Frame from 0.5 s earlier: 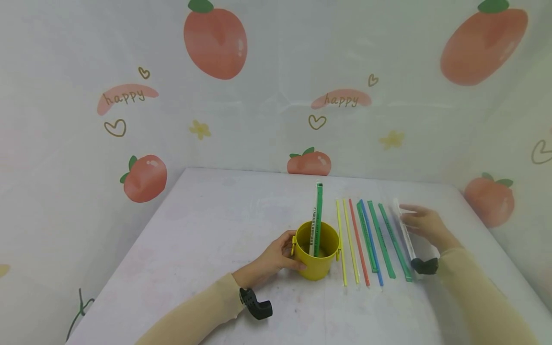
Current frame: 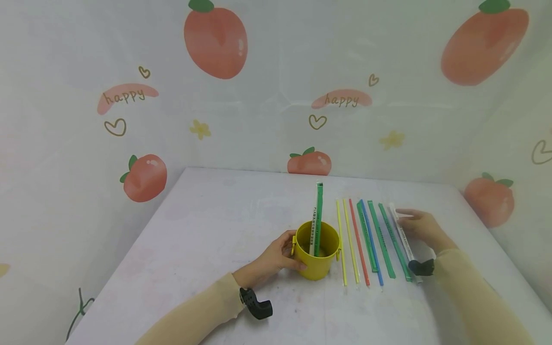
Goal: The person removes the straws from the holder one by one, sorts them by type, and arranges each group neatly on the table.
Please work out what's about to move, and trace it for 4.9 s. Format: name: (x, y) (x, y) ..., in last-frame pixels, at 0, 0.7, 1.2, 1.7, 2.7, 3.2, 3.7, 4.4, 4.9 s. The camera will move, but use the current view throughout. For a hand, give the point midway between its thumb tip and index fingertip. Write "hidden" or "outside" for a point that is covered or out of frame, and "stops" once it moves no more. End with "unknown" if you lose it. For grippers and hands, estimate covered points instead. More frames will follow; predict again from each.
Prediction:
right hand: (397, 216) (395, 219) (397, 222) (397, 222) (399, 216) (388, 184) (364, 174) (324, 198) (316, 210)

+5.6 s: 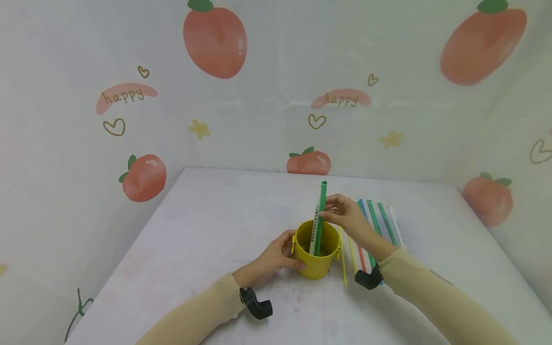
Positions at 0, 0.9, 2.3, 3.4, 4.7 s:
green wrapped straw: (320, 220) (323, 220) (352, 181) (388, 181) (409, 221)
right hand: (319, 210) (320, 210) (358, 159) (389, 157) (408, 199)

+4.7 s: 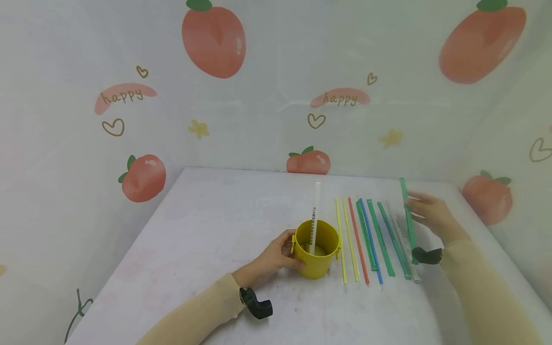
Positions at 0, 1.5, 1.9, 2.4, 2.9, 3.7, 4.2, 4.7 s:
green wrapped straw: (409, 220) (416, 245) stops
right hand: (408, 198) (408, 225) (408, 227) (408, 228) (408, 228) (408, 227) (398, 200) (379, 175)

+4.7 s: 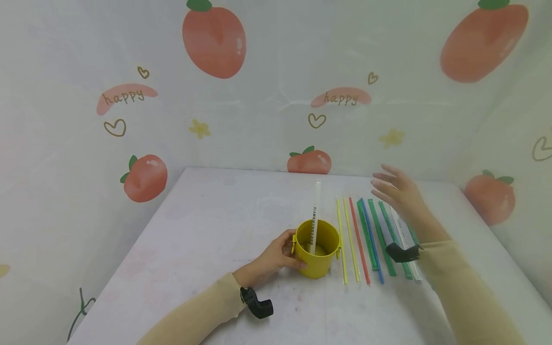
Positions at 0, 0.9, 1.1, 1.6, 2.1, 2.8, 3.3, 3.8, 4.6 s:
white wrapped straw with black print: (315, 220) (315, 220) (315, 220) (314, 221) (314, 221) (320, 212) (332, 196) (353, 179) (396, 179)
right hand: (380, 175) (333, 187) (324, 193) (314, 204) (313, 211) (322, 200) (337, 176) (362, 155) (403, 156)

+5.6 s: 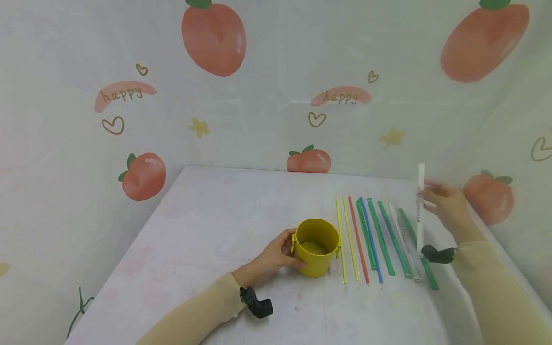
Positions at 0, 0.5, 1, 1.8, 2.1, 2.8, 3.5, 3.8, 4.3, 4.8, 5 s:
white wrapped straw with black print: (420, 208) (428, 222) (433, 236) (435, 246) (435, 249) (433, 252) stops
right hand: (421, 187) (426, 202) (431, 216) (429, 226) (428, 228) (425, 232) stops

